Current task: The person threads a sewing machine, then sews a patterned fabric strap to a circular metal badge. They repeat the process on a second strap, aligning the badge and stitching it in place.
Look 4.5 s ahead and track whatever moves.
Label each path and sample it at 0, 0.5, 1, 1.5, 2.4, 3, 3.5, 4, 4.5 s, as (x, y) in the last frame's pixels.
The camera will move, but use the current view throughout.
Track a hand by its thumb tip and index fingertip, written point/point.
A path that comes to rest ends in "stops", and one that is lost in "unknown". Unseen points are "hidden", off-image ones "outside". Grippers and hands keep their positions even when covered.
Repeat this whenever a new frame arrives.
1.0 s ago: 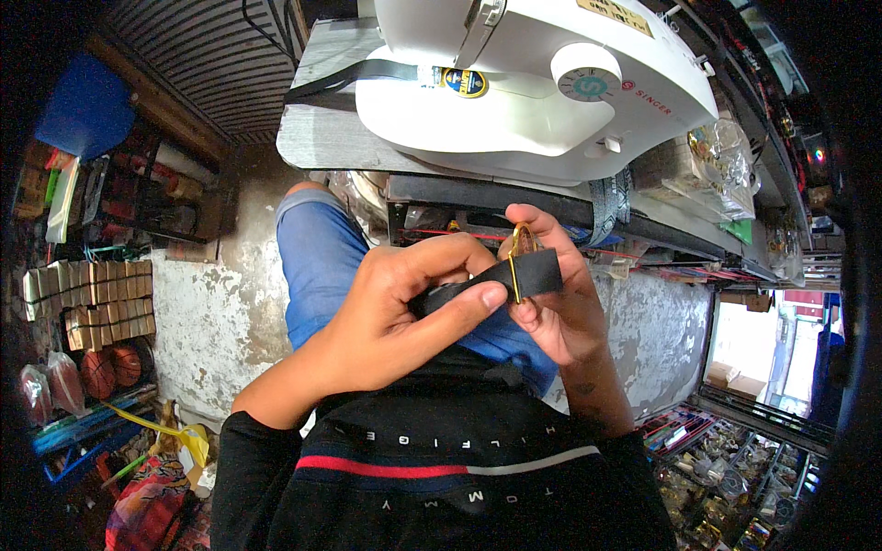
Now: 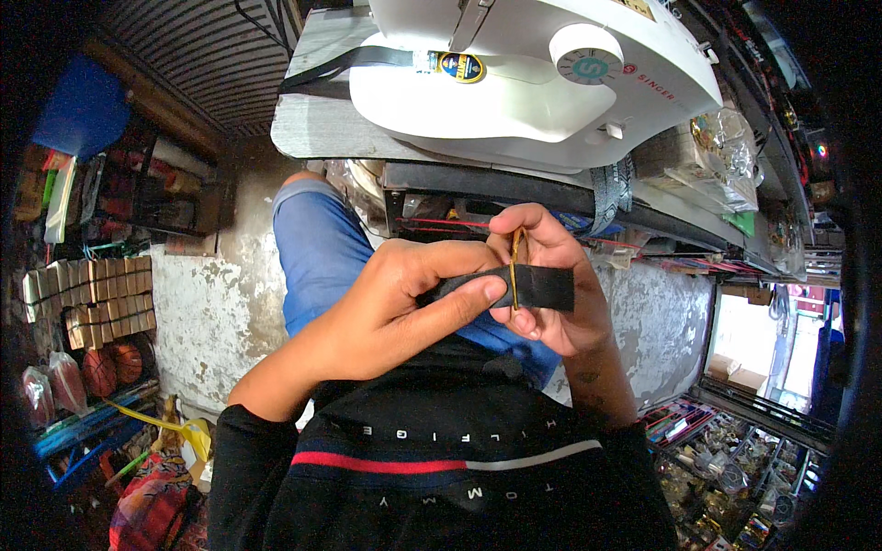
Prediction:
black patterned fabric strap: (499, 285) (475, 295) (476, 284) (456, 300) (504, 333) (468, 315) (447, 282) (413, 186) (363, 147)
round gold-rimmed metal badge: (518, 252) (550, 267) (552, 269) (539, 269) (532, 290) (533, 277) (549, 270) (500, 192) (466, 93)
left hand: (497, 289)/(495, 298) (494, 316)/(461, 299) (486, 304)/(468, 292) (473, 319)/(457, 304) (484, 339)/(487, 343) (479, 325)/(478, 329) (458, 299)/(440, 278) (427, 180)/(412, 191) (412, 83)/(406, 66)
right hand: (545, 275)/(486, 220) (500, 288)/(532, 235) (508, 292)/(520, 222) (500, 296)/(498, 284) (514, 333)/(500, 310) (508, 319)/(504, 298) (493, 282)/(502, 264) (473, 188)/(470, 160) (445, 120)/(444, 89)

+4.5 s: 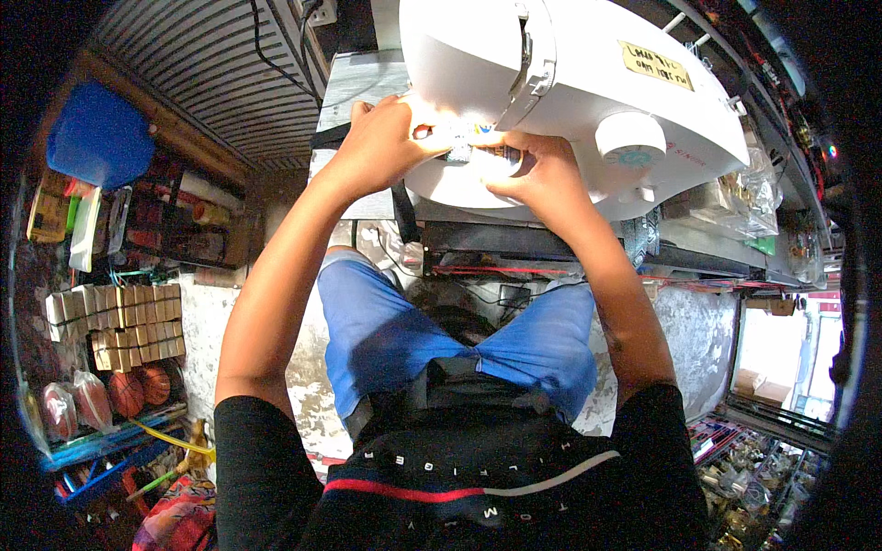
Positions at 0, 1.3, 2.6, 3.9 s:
round gold-rimmed metal badge: (503, 156) (500, 150) (505, 148) (508, 128)
left hand: (450, 146)/(441, 124) (450, 141)/(437, 110) (442, 134)/(425, 120) (445, 117)/(432, 105)
right hand: (484, 185)/(481, 151) (490, 182)/(485, 143) (493, 173)/(496, 142) (499, 156)/(505, 121)

